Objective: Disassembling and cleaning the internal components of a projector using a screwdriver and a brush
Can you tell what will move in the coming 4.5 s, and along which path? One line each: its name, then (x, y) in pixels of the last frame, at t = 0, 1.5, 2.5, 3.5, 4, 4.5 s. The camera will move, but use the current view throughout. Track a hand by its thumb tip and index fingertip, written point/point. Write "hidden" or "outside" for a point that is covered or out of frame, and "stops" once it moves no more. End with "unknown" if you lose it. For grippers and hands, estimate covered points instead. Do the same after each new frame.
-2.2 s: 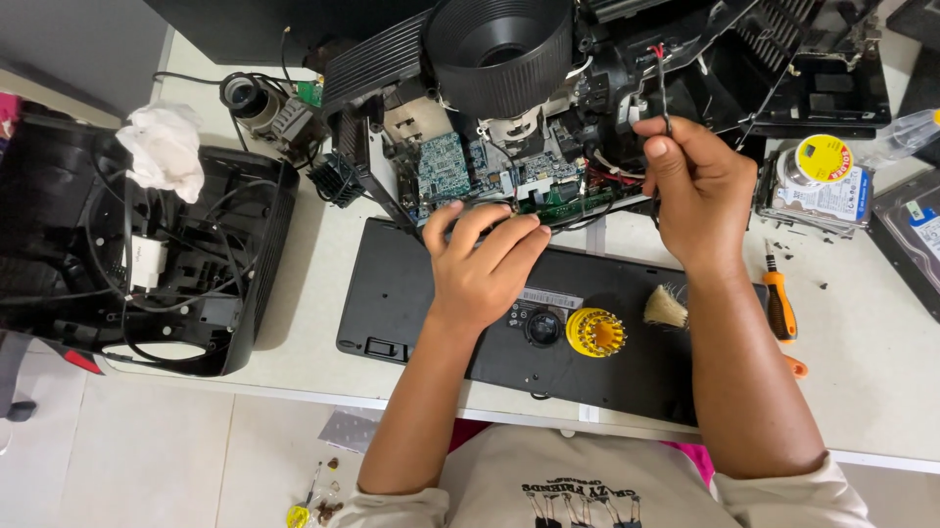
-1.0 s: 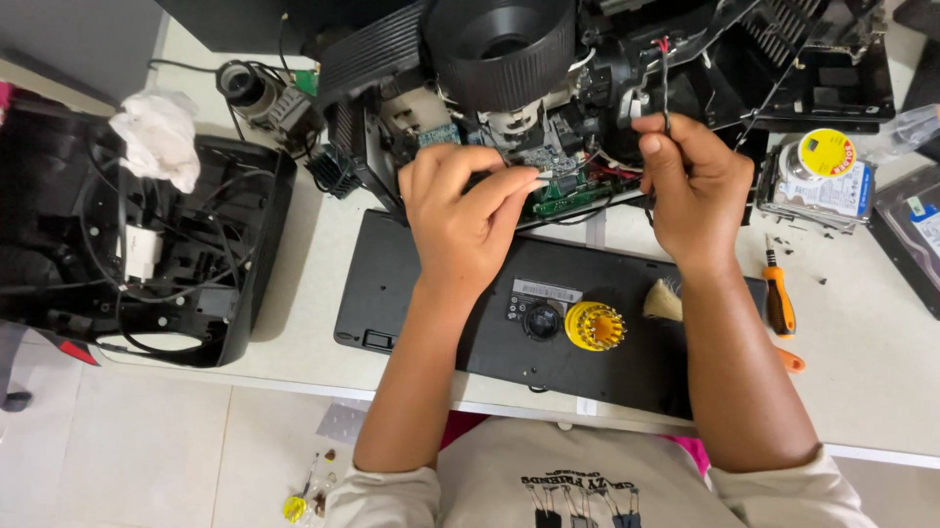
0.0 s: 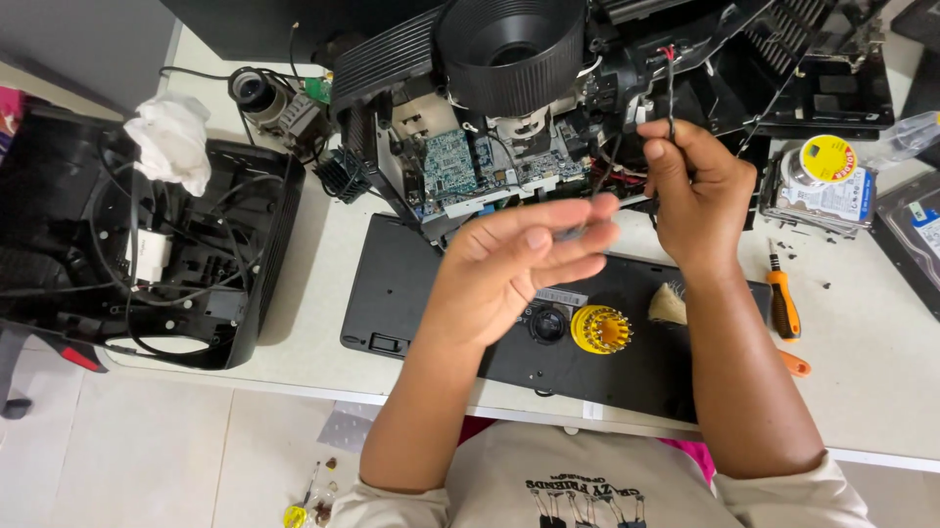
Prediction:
left hand: (546, 240)/(584, 209) (631, 256)/(631, 228) (587, 213)/(584, 184) (592, 229)/(584, 213) (588, 236)/(589, 214) (590, 243)/(588, 217)
right hand: (651, 139)/(642, 129) (652, 139)/(641, 130) (650, 143)/(647, 121) (643, 160)/(614, 174) (640, 164)/(615, 177) (636, 158)/(612, 181)

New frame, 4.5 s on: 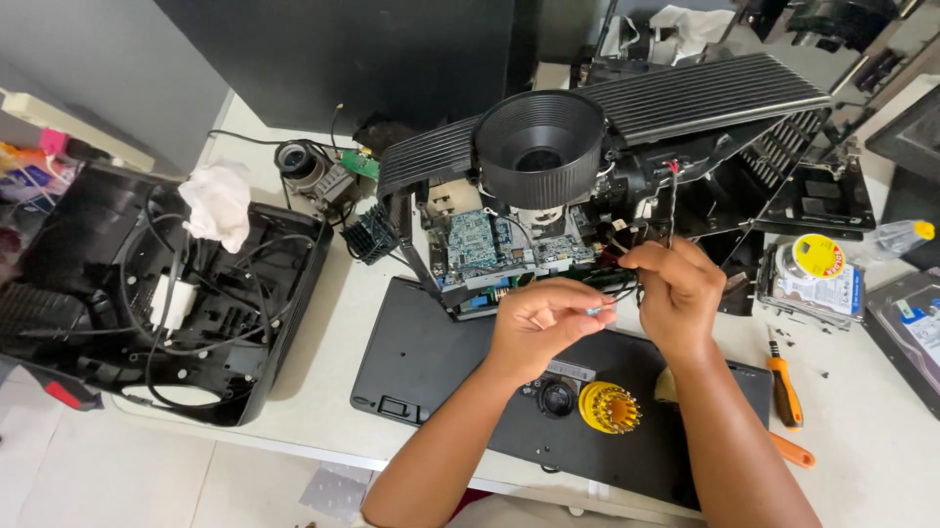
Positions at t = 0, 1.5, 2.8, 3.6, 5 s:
black cable with small blue board: (624, 289) (620, 297) (622, 296) (618, 288) (579, 273)
left hand: (603, 325)/(602, 302) (605, 341)/(598, 311) (595, 336)/(591, 309) (596, 335)/(595, 314) (580, 317)/(573, 288)
right hand: (644, 248)/(622, 266) (652, 247)/(627, 264) (642, 243)/(622, 261) (651, 242)/(626, 234) (598, 293)/(594, 277)

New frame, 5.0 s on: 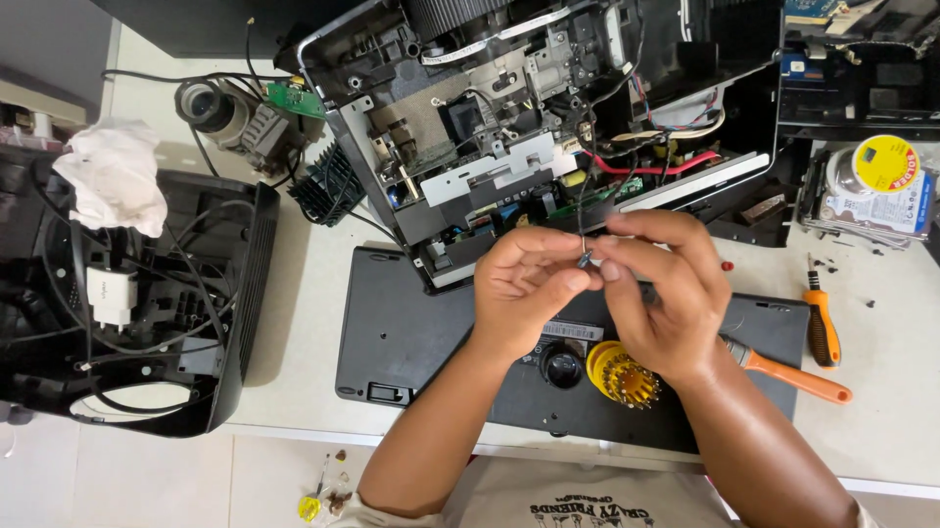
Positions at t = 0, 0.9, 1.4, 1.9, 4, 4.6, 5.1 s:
black cable with small blue board: (582, 227) (600, 230) (595, 230) (595, 229) (603, 219) (605, 231) (612, 229)
left hand: (585, 280)/(575, 243) (606, 277)/(593, 237) (603, 273)/(591, 239) (608, 270)/(596, 245) (608, 262)/(601, 236) (617, 267)/(612, 241) (618, 268)/(613, 245)
right hand: (609, 255)/(603, 236) (610, 260)/(601, 270) (610, 270)/(610, 260) (612, 256)/(604, 259) outside outside/(932, 261) unknown

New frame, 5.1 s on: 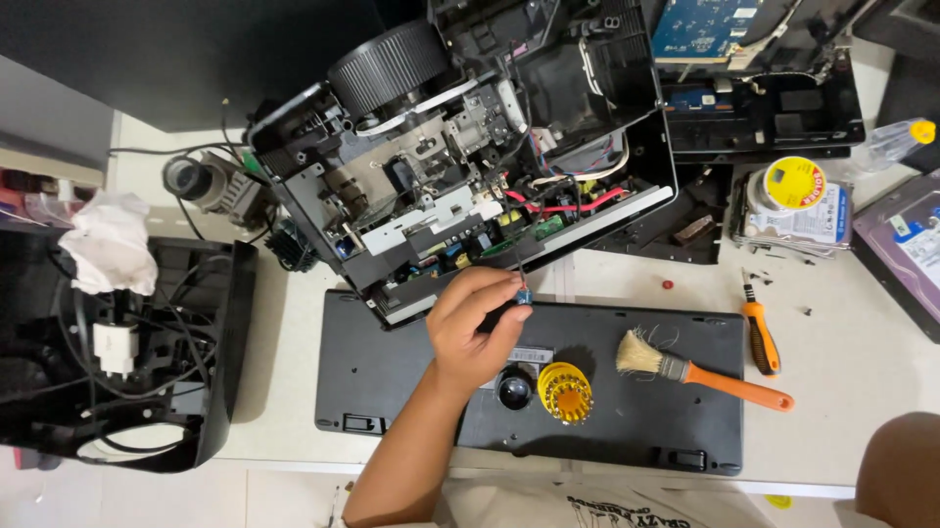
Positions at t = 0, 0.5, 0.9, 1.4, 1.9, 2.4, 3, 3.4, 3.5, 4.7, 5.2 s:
black cable with small blue board: (520, 270) (525, 262) (534, 267) (538, 273) (568, 268) hidden hidden hidden hidden hidden hidden
yellow screwdriver bit holder: (564, 392) (564, 392) (564, 392) (564, 392) (564, 392) (564, 392) (883, 316) (884, 311) (879, 317) stops
small round black lens: (514, 389) (514, 389) (514, 389) (514, 389) (514, 389) (514, 389) (514, 398) (514, 387) (514, 381) hidden (792, 316)
orange-handled brush: (699, 375) (699, 375) (699, 375) (699, 375) (699, 375) (699, 375) (699, 375) (699, 375) (699, 375) (835, 348) (654, 282)
left hand: (527, 304)/(522, 283) (517, 298)/(514, 283) (527, 308)/(521, 291) (546, 330)/(533, 312) (427, 344)/(449, 325) (341, 372)/(358, 345) (525, 430)/(538, 383) (529, 408)/(529, 368) (530, 397)/(525, 357) (540, 368)/(529, 330) (452, 354)/(444, 320)

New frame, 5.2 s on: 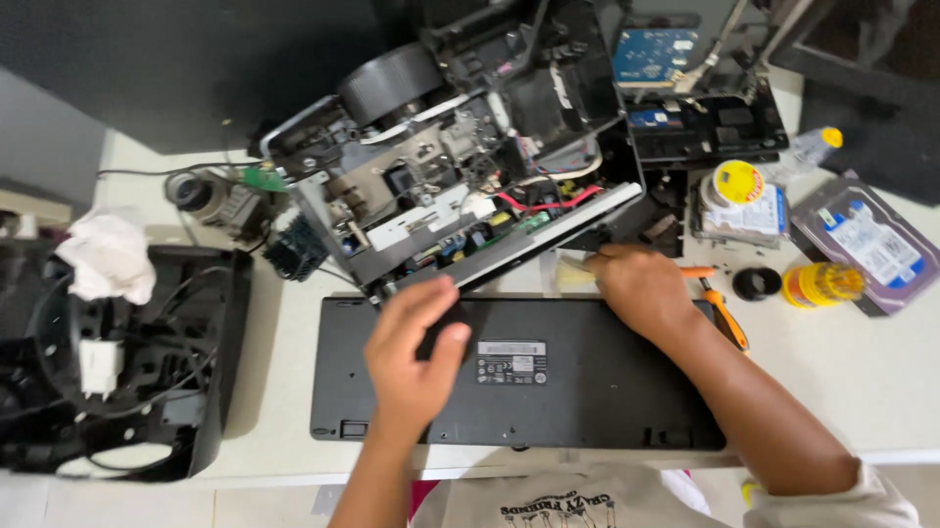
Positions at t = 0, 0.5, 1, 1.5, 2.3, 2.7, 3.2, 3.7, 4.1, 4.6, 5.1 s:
black projector with open chassis: (455, 161) (457, 161) (456, 164) (474, 163) (479, 195) (578, 229) (619, 223) stops
orange-handled brush: (632, 273) (649, 314) (579, 364) (567, 316) (770, 249) (802, 303) (634, 371) (605, 363) (633, 369) (608, 366) (593, 361)
black keyboard: (519, 373) (519, 373) (516, 371) (511, 330) stops
left hand: (463, 320)/(455, 290) (311, 217)/(292, 190) (354, 217)/(307, 192) (376, 224)/(309, 176) (340, 298)/(309, 251) (421, 305)/(385, 239) (470, 301)/(405, 226) (471, 302)/(410, 230) (483, 341)/(368, 311) (461, 321)/(386, 315) (455, 312)/(399, 235)
right hand: (596, 275)/(597, 277) (613, 314)/(607, 303) (543, 346)/(529, 352) (526, 317)/(524, 320) (718, 210)/(723, 212) (771, 272)/(772, 282) (611, 366)/(583, 352) (570, 360)/(559, 358) (596, 369)/(576, 353) (567, 356)/(543, 318) (564, 339)/(531, 321)

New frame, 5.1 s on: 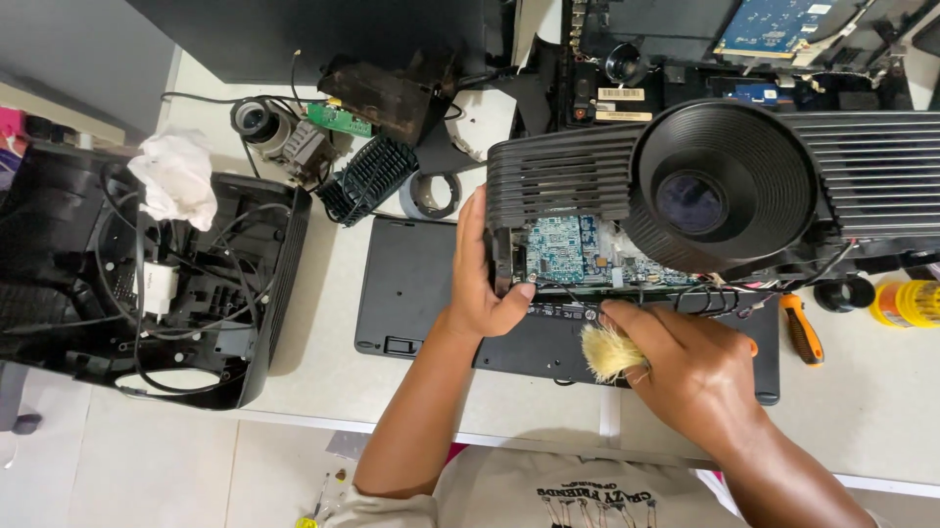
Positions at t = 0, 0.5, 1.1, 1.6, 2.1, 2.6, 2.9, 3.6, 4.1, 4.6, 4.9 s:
orange-handled brush: (664, 352) (645, 372) (598, 334) (594, 333) (722, 354) (686, 397) (673, 414) (618, 305) (628, 309) (572, 315) (602, 326)
left hand: (529, 282)/(479, 192) (534, 285)/(492, 193) (531, 286)/(493, 198) (528, 287)/(495, 198) (535, 288)/(492, 194) (538, 293)/(508, 200) (534, 285)/(526, 210) (505, 303)/(509, 199) stops
right hand: (641, 326)/(610, 302) (612, 363)/(578, 294) (611, 320)/(561, 296) (584, 302)/(554, 294) (676, 396)/(662, 365) (714, 410)/(729, 424) (598, 382)/(608, 384) (663, 354)/(659, 315) (696, 413)/(718, 403) (653, 408)/(612, 379) (668, 406)/(643, 378)

